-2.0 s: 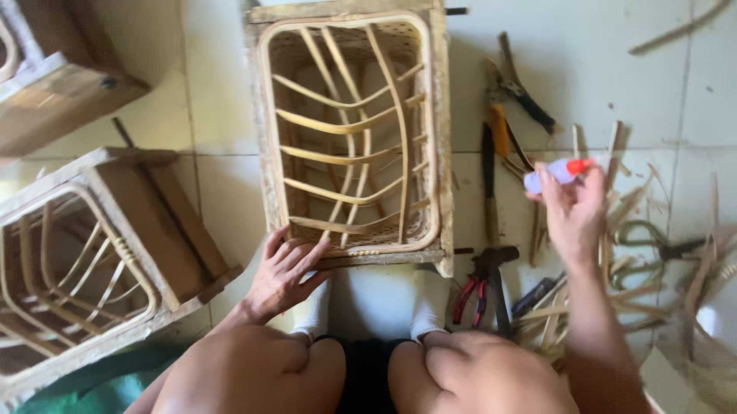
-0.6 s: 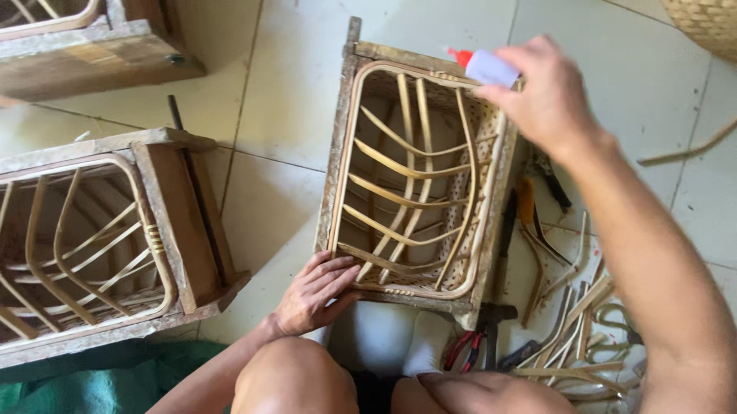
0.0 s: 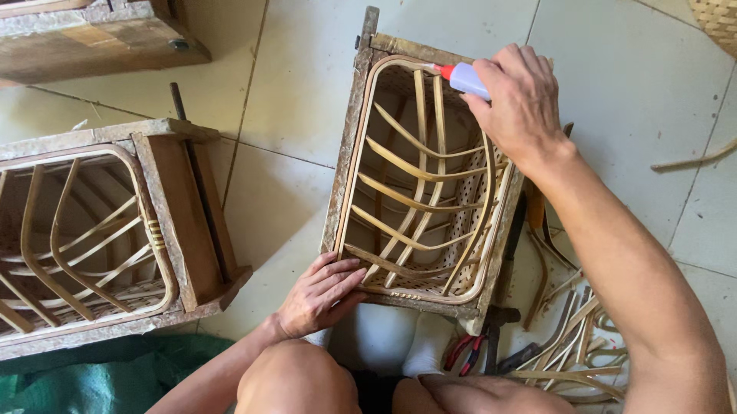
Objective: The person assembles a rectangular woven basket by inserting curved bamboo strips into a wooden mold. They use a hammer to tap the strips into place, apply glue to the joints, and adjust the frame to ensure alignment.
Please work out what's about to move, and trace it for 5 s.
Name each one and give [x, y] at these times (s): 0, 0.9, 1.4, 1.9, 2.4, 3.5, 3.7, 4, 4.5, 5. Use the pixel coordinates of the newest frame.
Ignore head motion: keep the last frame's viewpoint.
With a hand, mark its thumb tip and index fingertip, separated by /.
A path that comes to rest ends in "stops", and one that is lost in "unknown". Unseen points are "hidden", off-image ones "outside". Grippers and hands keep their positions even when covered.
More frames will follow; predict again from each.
small glue bottle with red nozzle: [466, 78] [499, 84] [532, 100] [531, 107] [563, 117] [523, 216] [513, 226] [510, 236] [501, 280] [496, 318]
left hand: [361, 296]/[363, 270] [361, 294]/[364, 269] [365, 292]/[370, 270] [367, 292]/[374, 270] [369, 292]/[375, 271] [371, 293]/[375, 271] [372, 293]/[377, 271] [373, 297]/[377, 273] stops
right hand: [467, 98]/[481, 76] [494, 100]/[510, 80] [532, 115]/[544, 97] [536, 120]/[545, 111] [569, 130]/[579, 119] [533, 213]/[513, 213] [522, 226]/[505, 233] [518, 234]/[504, 242] [509, 282]/[498, 286] [503, 317]/[490, 323]

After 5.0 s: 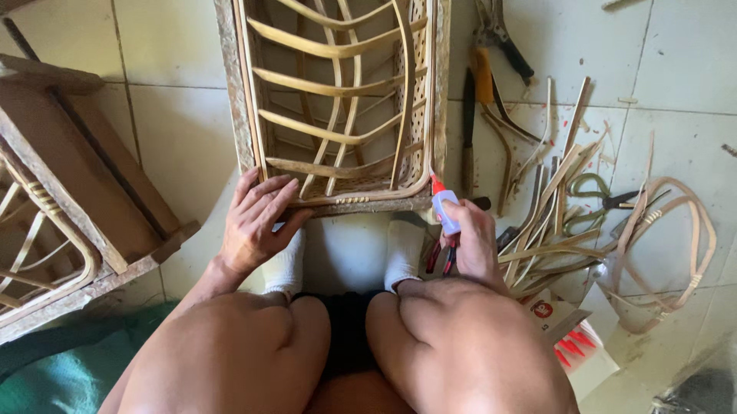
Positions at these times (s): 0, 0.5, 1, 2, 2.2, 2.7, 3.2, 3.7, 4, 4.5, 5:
small glue bottle with red nozzle: [446, 208] [470, 212] [457, 219] [396, 219] [369, 220] [344, 224] [323, 225] [268, 132] [242, 133] [249, 125] [237, 21]
left hand: [307, 213]/[294, 184] [309, 276]/[265, 209] [311, 253]/[260, 195] [286, 224]/[250, 171] [284, 222]/[248, 171] [282, 222]/[244, 174] [285, 223]/[243, 175] [282, 222]/[243, 172] stops
right hand: [452, 205]/[442, 215] [465, 230]/[479, 198] [460, 229]/[462, 204] [400, 226]/[401, 209] [376, 230]/[379, 210] [349, 231]/[357, 217] [330, 230]/[335, 217] [283, 126]/[259, 110] [243, 122]/[224, 113] [246, 115]/[243, 97] outside

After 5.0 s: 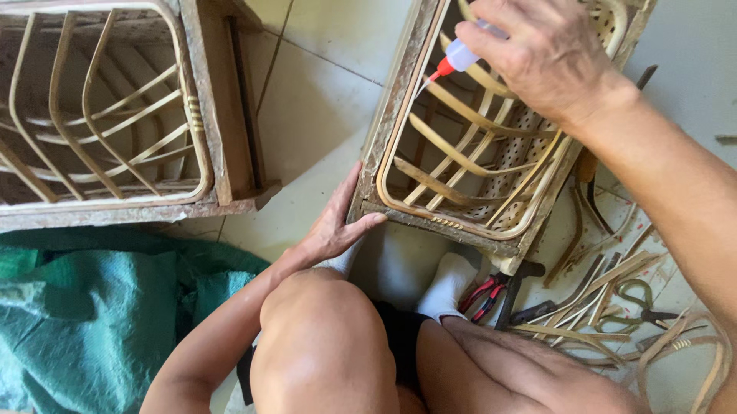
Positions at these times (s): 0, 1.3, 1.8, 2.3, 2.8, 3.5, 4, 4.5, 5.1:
small glue bottle with red nozzle: [464, 53] hidden hidden outside outside outside outside outside [621, 27]

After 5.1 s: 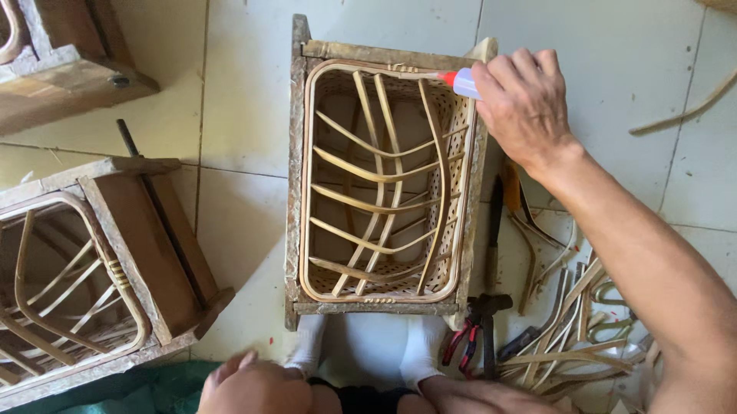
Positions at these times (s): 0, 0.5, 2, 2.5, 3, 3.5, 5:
small glue bottle with red nozzle: [465, 83] [555, 93] [447, 302] [452, 305] [446, 311] [392, 305] outside
left hand: [259, 344]/[268, 335] [289, 356]/[290, 346] [322, 307]/[289, 273] [322, 303]/[288, 268] [318, 299]/[286, 265] [320, 301]/[286, 269] [468, 403]/[467, 392]
right hand: [481, 94]/[481, 71] [534, 97]/[539, 97] [444, 316]/[452, 291] [455, 309]/[460, 294] [448, 319]/[454, 301] [401, 314]/[398, 297] outside

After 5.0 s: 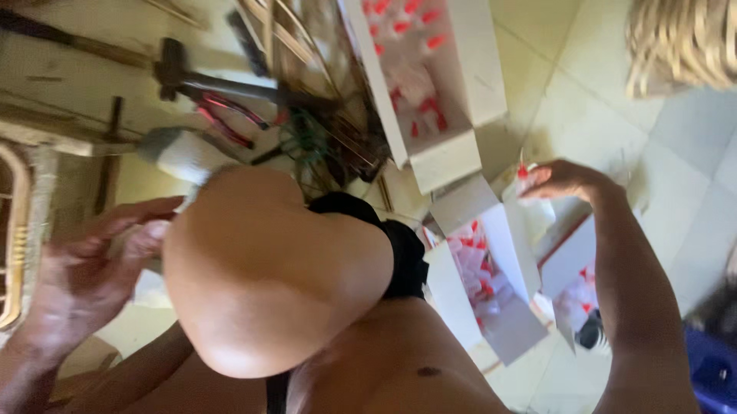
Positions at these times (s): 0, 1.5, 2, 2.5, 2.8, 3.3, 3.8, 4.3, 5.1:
small glue bottle with red nozzle: hidden [141, 218] outside outside outside outside outside outside outside
large scissors with brass-colored handles: hidden hidden [361, 186] [364, 178] [367, 169] [383, 198] outside outside [310, 167]
small red cap ring: hidden [152, 205] [451, 107] hidden hidden hidden hidden hidden hidden
left hand: [162, 233]/[178, 213] [207, 227]/[209, 205] [1, 211]/[39, 210] outside/[2, 242] outside outside outside outside outside
right hand: [525, 196]/[521, 184] [177, 207]/[152, 202] [448, 115]/[445, 106] [321, 205]/[342, 185] [333, 195]/[346, 177] [370, 194]/[377, 173] [105, 255]/outside [94, 223]/[100, 156] [323, 187]/[335, 161]

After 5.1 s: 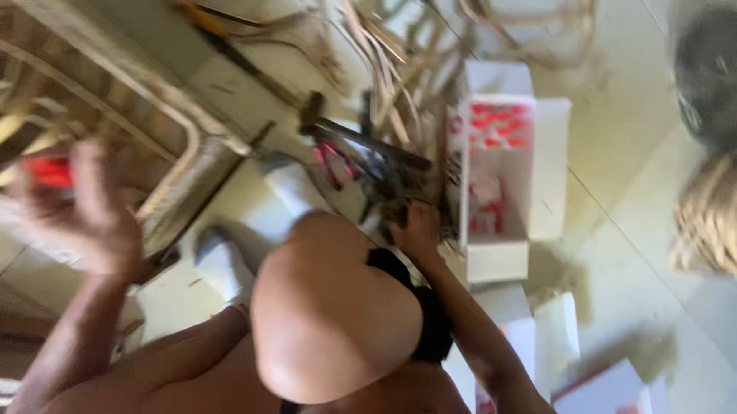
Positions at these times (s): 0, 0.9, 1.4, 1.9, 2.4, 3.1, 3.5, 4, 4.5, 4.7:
small glue bottle with red nozzle: [48, 178] [39, 199] [103, 185] [88, 234] [64, 214] [59, 199] [76, 181] [43, 189] [46, 205] [19, 206]
large scissors with brass-colored handles: [389, 205] [411, 208] [411, 208] hidden hidden hidden hidden hidden hidden hidden
thin white glue applicator tip: hidden hidden [522, 113] [34, 189] outside [13, 155] hidden hidden hidden hidden
left hand: [92, 167]/[57, 161] [64, 172]/[72, 179] [146, 152]/[139, 167] [150, 236]/[118, 186] [121, 198]/[60, 164] [99, 175]/[51, 160] [107, 163]/[81, 154] [10, 178]/outside outside outside
right hand: [392, 226]/[409, 208] [493, 159]/[493, 159] [530, 116]/[527, 108] [35, 185]/[19, 172] outside outside [4, 165]/outside [119, 223]/[82, 164] [129, 237]/[95, 196] [274, 153]/[255, 119]

